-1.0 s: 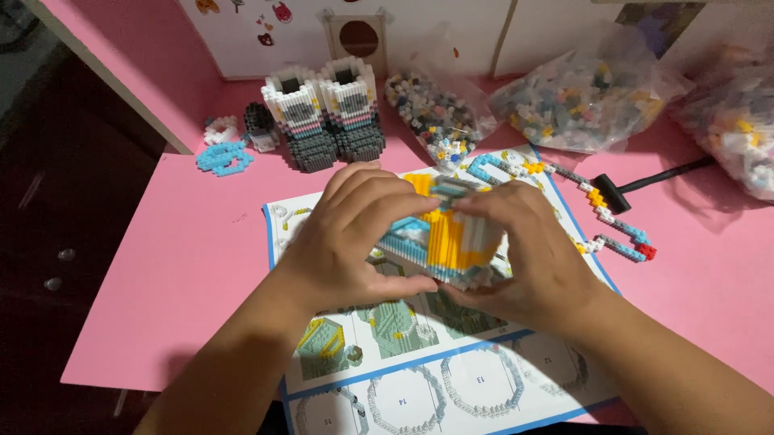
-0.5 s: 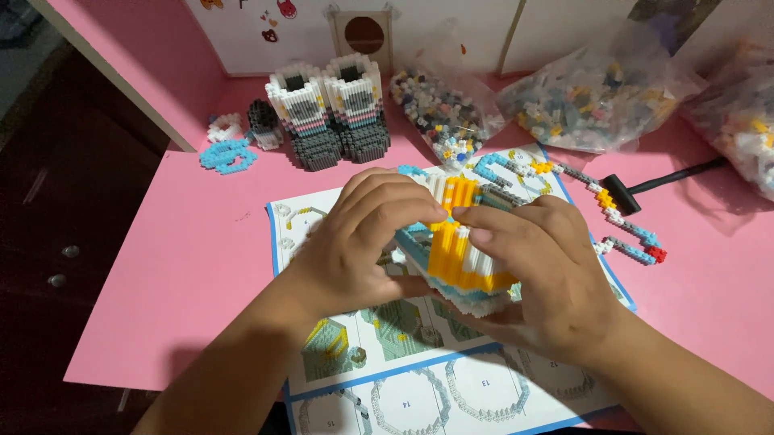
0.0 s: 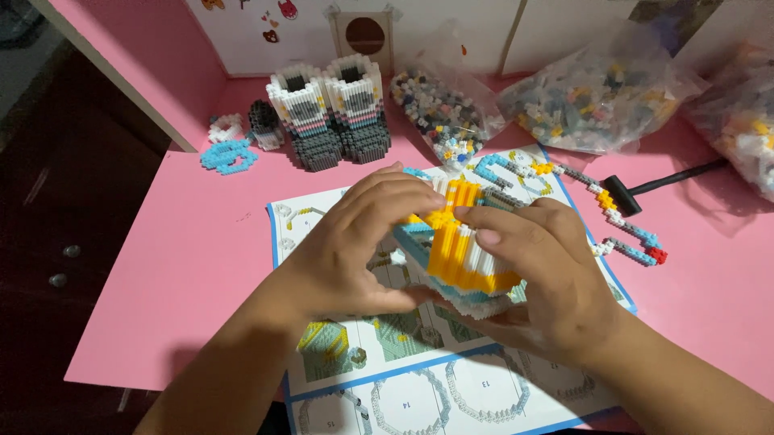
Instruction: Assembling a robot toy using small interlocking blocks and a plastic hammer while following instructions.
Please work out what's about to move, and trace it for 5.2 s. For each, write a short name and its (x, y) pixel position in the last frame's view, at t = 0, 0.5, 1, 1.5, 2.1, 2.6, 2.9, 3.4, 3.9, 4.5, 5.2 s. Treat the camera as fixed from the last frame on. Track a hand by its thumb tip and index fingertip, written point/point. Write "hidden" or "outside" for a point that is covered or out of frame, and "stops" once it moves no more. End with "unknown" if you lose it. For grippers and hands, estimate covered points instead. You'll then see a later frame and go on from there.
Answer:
yellow, white and blue block robot torso: (460, 239) (470, 208) (477, 180) (444, 177) (468, 195) (475, 206) (482, 211) (462, 186) (341, 158) (409, 207) (434, 186)
left hand: (439, 288)/(435, 207) (435, 278)/(411, 217) (432, 256)/(436, 177) (427, 251)/(399, 160) (432, 267)/(410, 152) (419, 264)/(407, 152) (421, 278)/(418, 168) (400, 219)/(392, 166) (286, 132)/(315, 158) (341, 152)/(392, 219) (335, 178)/(401, 184)
right hand: (447, 301)/(481, 243) (476, 294)/(481, 292) (467, 279)/(470, 287) (587, 235)/(621, 93) (540, 227)/(498, 186) (546, 250)/(494, 192) (558, 258)/(496, 177) (484, 278)/(473, 185) (483, 252)/(459, 190) (507, 179)/(499, 207) (539, 153)/(510, 167)

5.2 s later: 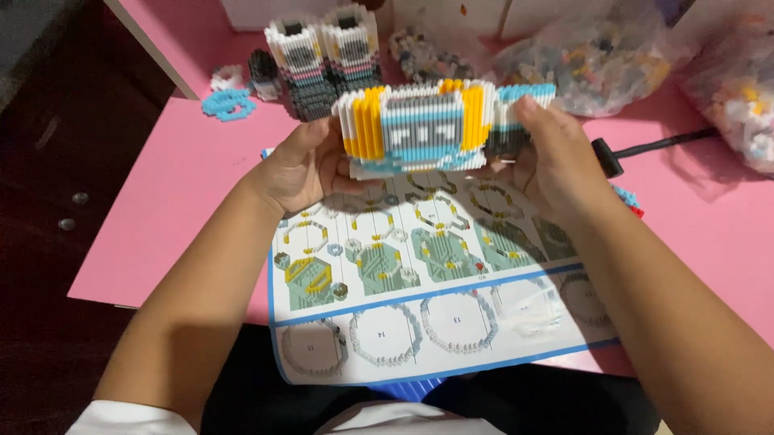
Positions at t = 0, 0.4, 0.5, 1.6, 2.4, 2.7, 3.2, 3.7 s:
yellow, white and blue block robot torso: (417, 130) (421, 136) (421, 137) (425, 66) outside outside outside outside
left hand: (321, 112)/(388, 131) (336, 131)/(382, 134) (334, 130)/(382, 134) (415, 114)/(364, 73) outside (241, 17)/(239, 13) (312, 66)/(246, 16) (306, 60)/(249, 38)
right hand: (519, 100)/(493, 118) (534, 99)/(498, 110) (534, 100)/(498, 111) (471, 199)/(516, 77) outside outside outside outside

